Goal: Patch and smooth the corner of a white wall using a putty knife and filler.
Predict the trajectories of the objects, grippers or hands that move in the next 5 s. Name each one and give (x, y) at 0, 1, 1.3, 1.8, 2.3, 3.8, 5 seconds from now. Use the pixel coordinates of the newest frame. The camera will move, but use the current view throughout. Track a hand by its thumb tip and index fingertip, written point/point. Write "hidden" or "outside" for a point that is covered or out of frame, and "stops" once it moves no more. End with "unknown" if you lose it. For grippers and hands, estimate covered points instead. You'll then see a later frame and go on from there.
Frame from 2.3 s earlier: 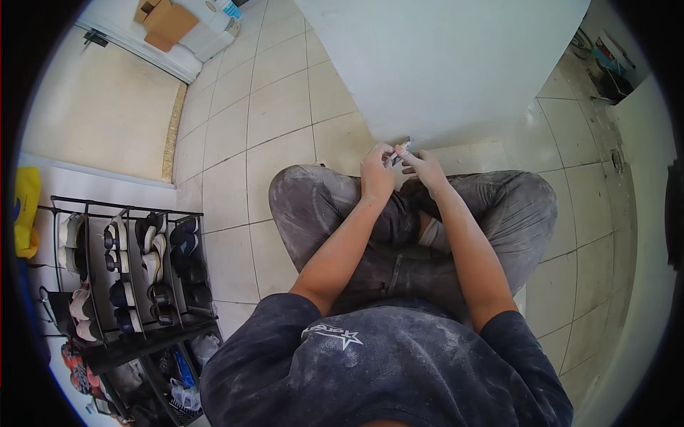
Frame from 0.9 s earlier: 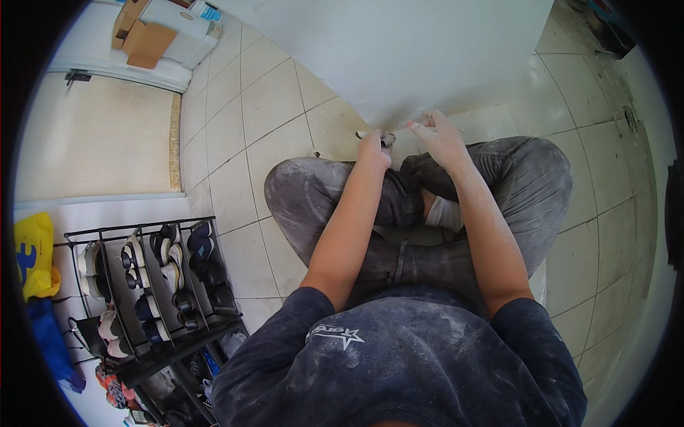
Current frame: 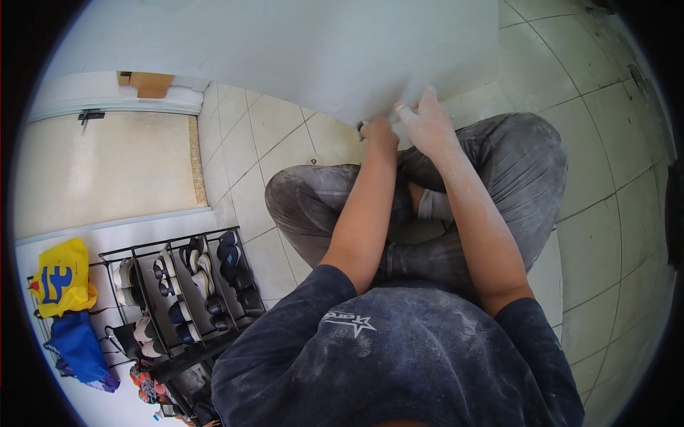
dusty blue-gray sandpaper piece: (362, 129) (363, 124) (366, 121) (366, 130) (375, 128) (355, 151) (308, 156)
left hand: (383, 112)/(375, 107) (354, 120)/(363, 117) (356, 115)/(365, 111) (357, 122)/(367, 119) (376, 133)/(380, 124) (517, 111)/(497, 99) (439, 154)/(416, 115)
right hand: (404, 109)/(426, 93) (496, 65)/(534, 66) (503, 69)/(534, 72) (496, 78)/(528, 72) (495, 72)/(519, 70) (482, 81)/(498, 76) (401, 144)/(416, 112)

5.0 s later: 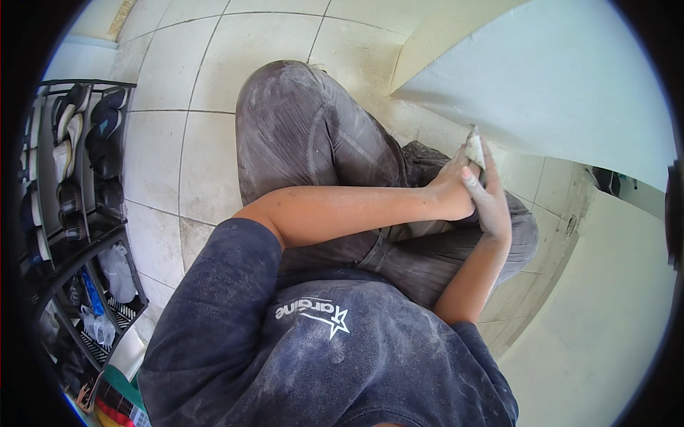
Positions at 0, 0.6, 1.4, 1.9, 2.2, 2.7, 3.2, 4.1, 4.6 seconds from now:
left hand: (474, 194)/(480, 147) (454, 223)/(475, 193) (431, 218)/(465, 196) (429, 218)/(468, 195) (432, 222)/(468, 195) (435, 232)/(454, 210) (449, 234)/(459, 214) (432, 220)/(456, 202) (434, 222)/(464, 199)
right hand: (467, 167)/(482, 144) (500, 166)/(500, 162) (499, 166)/(508, 155) (483, 156)/(484, 156) (468, 153)/(467, 152) (430, 140)/(434, 140) (371, 111)/(376, 111) (411, 124)/(414, 126) (448, 135)/(451, 135)

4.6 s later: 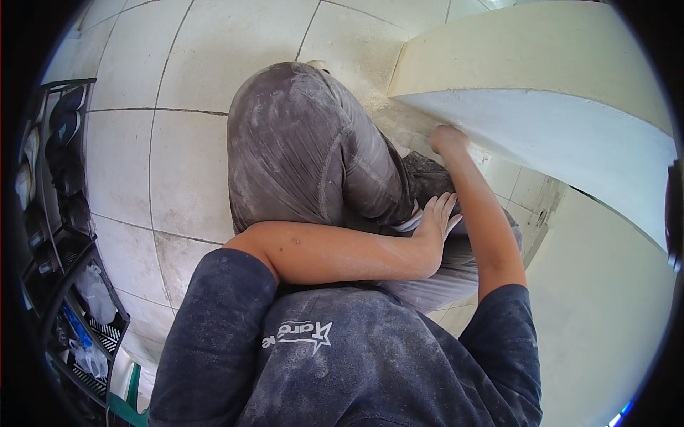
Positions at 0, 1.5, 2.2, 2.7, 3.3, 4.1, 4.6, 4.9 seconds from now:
right hand: (439, 139)/(441, 137) (383, 130)/(389, 124) (442, 143)/(443, 139) (476, 169)/(468, 149) (579, 228)/(579, 221) (514, 267)/(515, 262) (533, 296)/(517, 274) (560, 289)/(554, 266)

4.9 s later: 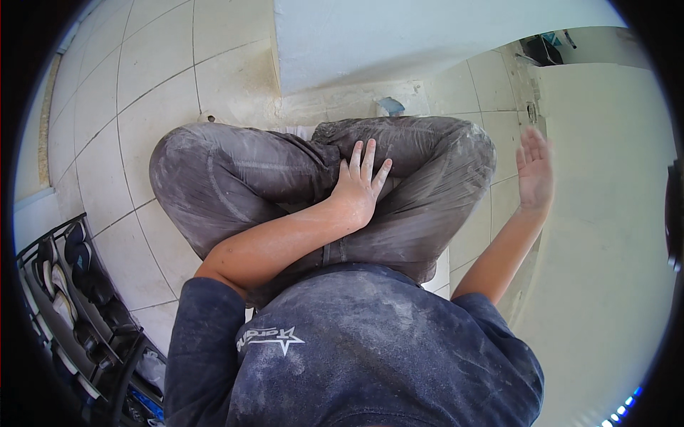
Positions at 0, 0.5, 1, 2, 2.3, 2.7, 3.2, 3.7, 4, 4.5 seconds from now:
dusty blue-gray sandpaper piece: (390, 107) (390, 107) (390, 107) (377, 97) (396, 90) (322, 101) (297, 97) (309, 97) stops
right hand: (566, 164)/(547, 144) (595, 201)/(597, 167) (525, 152)/(536, 140) (400, 95)/(402, 87) (413, 79)/(414, 77) (389, 115)/(396, 87) (392, 114)/(395, 95) (396, 114)/(397, 98) stops

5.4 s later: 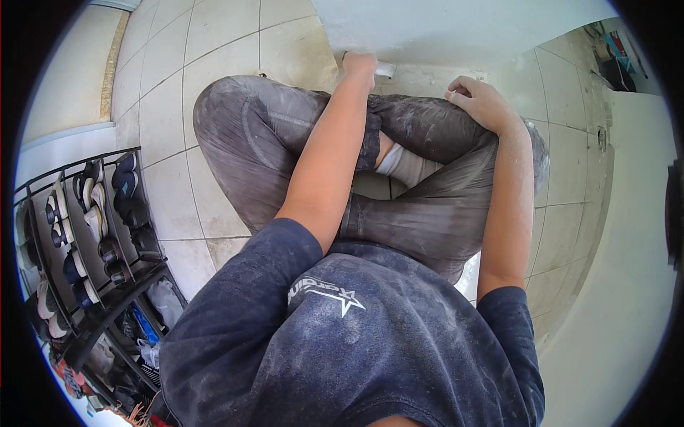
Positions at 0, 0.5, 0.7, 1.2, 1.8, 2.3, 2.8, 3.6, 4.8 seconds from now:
dusty blue-gray sandpaper piece: (379, 69) (386, 68) (383, 71) (384, 71) (389, 67) (397, 68) (405, 82) (408, 74) (383, 66)
left hand: (371, 56)/(369, 56) (372, 61)/(376, 60) (369, 59)/(372, 60) (373, 61)/(370, 59) (377, 58)/(369, 55) (380, 60)/(374, 60) (389, 60)/(391, 61) (387, 69)/(383, 65) (351, 54)/(356, 53)

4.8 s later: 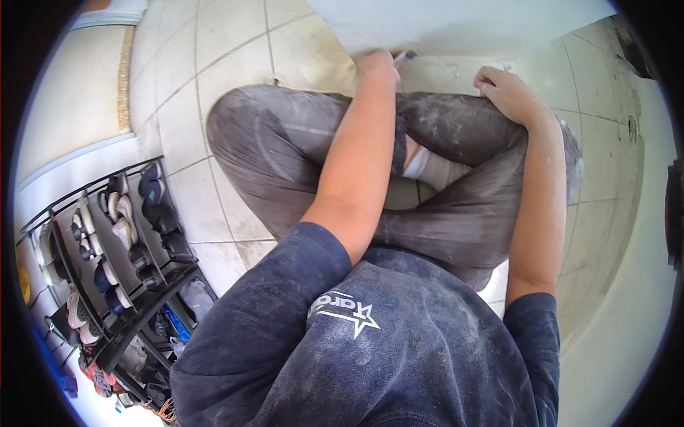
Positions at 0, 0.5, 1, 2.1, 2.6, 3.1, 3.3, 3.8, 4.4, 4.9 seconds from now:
right hand: (483, 82)/(481, 82) (483, 85)/(482, 85) (469, 76)/(469, 73) (460, 71)/(461, 69) (459, 78)/(463, 76) (455, 75)/(460, 73) (457, 77)/(460, 74) (457, 79)/(460, 75) (462, 84)/(465, 78) (458, 82)/(457, 77)

